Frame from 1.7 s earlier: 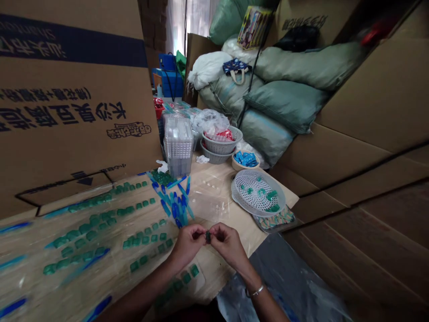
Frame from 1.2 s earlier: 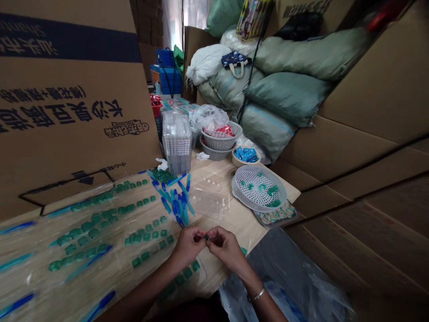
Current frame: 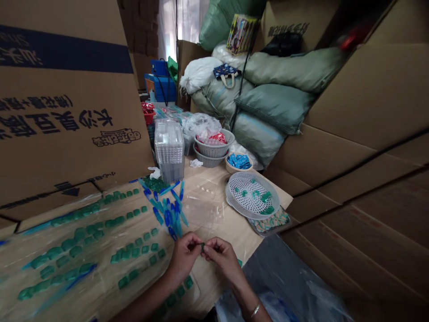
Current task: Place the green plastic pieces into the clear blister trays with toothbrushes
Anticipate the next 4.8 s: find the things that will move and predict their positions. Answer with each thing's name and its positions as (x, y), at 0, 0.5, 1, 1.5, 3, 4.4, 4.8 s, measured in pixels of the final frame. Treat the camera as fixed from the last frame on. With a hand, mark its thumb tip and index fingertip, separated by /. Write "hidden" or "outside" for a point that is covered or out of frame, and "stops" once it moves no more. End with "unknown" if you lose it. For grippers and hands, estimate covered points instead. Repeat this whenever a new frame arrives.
green plastic piece: (202, 247) (216, 222) (210, 214) (204, 207) stops
green plastic piece: hidden hidden hidden hidden (196, 281) (211, 245) (212, 238)
left hand: (201, 245)/(202, 247) (197, 238)/(203, 223) (193, 240)/(199, 224) (192, 238)/(199, 224) (196, 283)/(199, 281) (205, 250)/(213, 250) (207, 245)/(209, 252)
right hand: (204, 245)/(205, 249) (216, 224)/(214, 226) (206, 210)/(204, 213) (255, 200)/(255, 200) (197, 283)/(196, 290) (213, 249)/(209, 250) (268, 201)/(264, 202)

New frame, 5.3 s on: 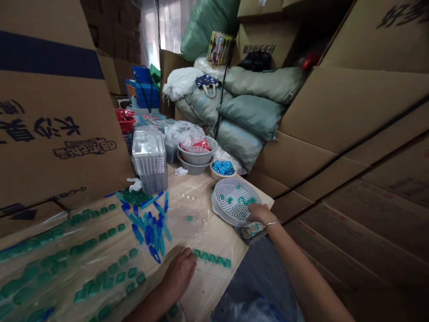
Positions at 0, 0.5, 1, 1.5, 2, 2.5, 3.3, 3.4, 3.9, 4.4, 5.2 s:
handful of green plastic pieces: hidden hidden (226, 207) (185, 267) (172, 273) (172, 275) (167, 290) (165, 291) (165, 292) (166, 292) (162, 290)
left hand: (193, 260)/(196, 268) (192, 261)/(195, 268) (193, 261)/(196, 269) (186, 244)/(193, 247) (164, 240)/(186, 242) (170, 250)/(186, 252) (171, 271)/(176, 274) (170, 273)/(174, 271) (175, 279)/(173, 273) (179, 283)/(174, 277) (174, 301)/(174, 296)
right hand: (249, 215)/(250, 213) (247, 208)/(242, 207) (228, 212)/(222, 209) (189, 271)/(181, 265) (242, 204)/(243, 202) (226, 217)/(222, 214) (181, 277)/(176, 280) (183, 273)/(181, 275) (180, 274)/(184, 276) (182, 284)/(183, 274) (193, 270)/(187, 265)

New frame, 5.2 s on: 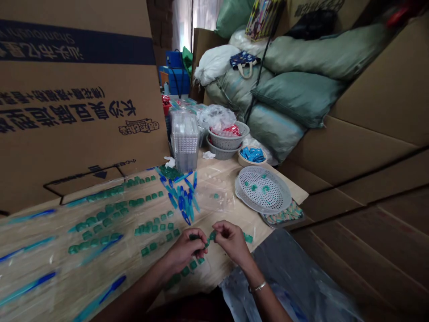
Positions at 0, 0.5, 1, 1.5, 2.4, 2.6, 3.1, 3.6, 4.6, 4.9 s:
handful of green plastic pieces: (195, 239) (198, 241) (194, 237) (200, 227) (197, 215) (196, 220) (196, 223) (196, 224) (187, 222) (189, 224)
left hand: (204, 248)/(205, 245) (207, 232)/(206, 236) (206, 237)/(202, 243) (209, 227)/(208, 230) (207, 217)/(208, 209) (206, 220)/(208, 216) (203, 223)/(208, 216) (202, 224)/(204, 214) (187, 206)/(193, 209) (193, 213)/(195, 210)
right hand: (218, 233)/(214, 229) (210, 234)/(204, 231) (207, 236)/(209, 241) (213, 225)/(214, 225) (211, 218)/(209, 218) (209, 222)/(209, 222) (206, 226)/(208, 225) (203, 225)/(206, 225) (210, 200)/(205, 200) (197, 219)/(194, 220)

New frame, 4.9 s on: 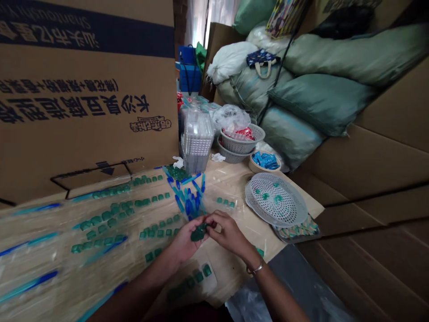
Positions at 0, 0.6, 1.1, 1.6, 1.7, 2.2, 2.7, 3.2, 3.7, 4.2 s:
green plastic piece: (220, 200) (220, 200) (220, 200) (220, 200) (220, 200) (220, 200) (220, 200) (217, 199) (215, 198) (212, 196)
handful of green plastic pieces: (198, 233) (196, 228) (194, 233) (196, 237) (197, 238) (195, 232) (195, 235) (195, 237) (190, 232) (204, 226)
left hand: (203, 221)/(206, 218) (209, 229)/(206, 226) (200, 217)/(202, 218) unknown
right hand: (208, 228)/(204, 229) (207, 229)/(210, 231) (216, 198)/(214, 200) (203, 229)/(197, 229) (204, 234)/(198, 234) (205, 232)/(207, 230) (206, 235)/(208, 235) (210, 207)/(210, 207) (211, 202)/(208, 200) (239, 211)/(236, 212)

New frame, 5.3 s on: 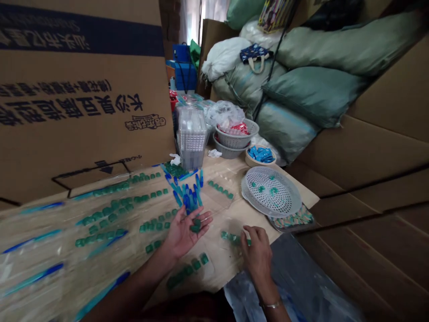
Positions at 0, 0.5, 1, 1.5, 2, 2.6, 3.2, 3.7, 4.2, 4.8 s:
green plastic piece: (225, 235) (225, 235) (225, 235) (225, 235) (231, 225) (237, 217) stops
handful of green plastic pieces: (196, 225) (206, 241) (210, 238) hidden hidden hidden (204, 232) hidden hidden hidden
clear blister tray: (234, 244) (248, 248) (248, 248) (248, 248) (248, 248) (246, 229) stops
left hand: (187, 206)/(203, 208) (211, 241)/(212, 227) (213, 246)/(213, 234) (215, 251)/(209, 248) (204, 238)/(208, 238) (207, 232)/(202, 236) (204, 216)/(211, 221) (201, 231)/(201, 226) (202, 241)/(205, 233) (205, 239)/(208, 230)
right hand: (242, 233)/(239, 230) (214, 239)/(211, 239) (216, 237)/(216, 237) (216, 252)/(220, 256) (206, 219)/(203, 222) (257, 233)/(253, 227) (207, 239)/(203, 235) (206, 233)/(207, 235) (207, 242)/(204, 239) (213, 234)/(215, 234)

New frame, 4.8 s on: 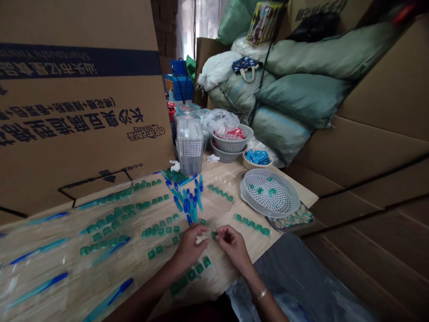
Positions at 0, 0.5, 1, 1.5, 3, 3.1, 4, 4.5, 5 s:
left hand: (207, 241)/(209, 233) (203, 244)/(208, 241) (210, 230)/(216, 232) (207, 232)/(216, 231) unknown
right hand: (214, 236)/(216, 236) (214, 228)/(211, 230) (218, 229)/(210, 218) (263, 193)/(257, 192) (179, 175)/(174, 173) (182, 176)/(178, 174) (172, 173)/(172, 173) (183, 170)/(179, 171) (177, 169)/(178, 169)

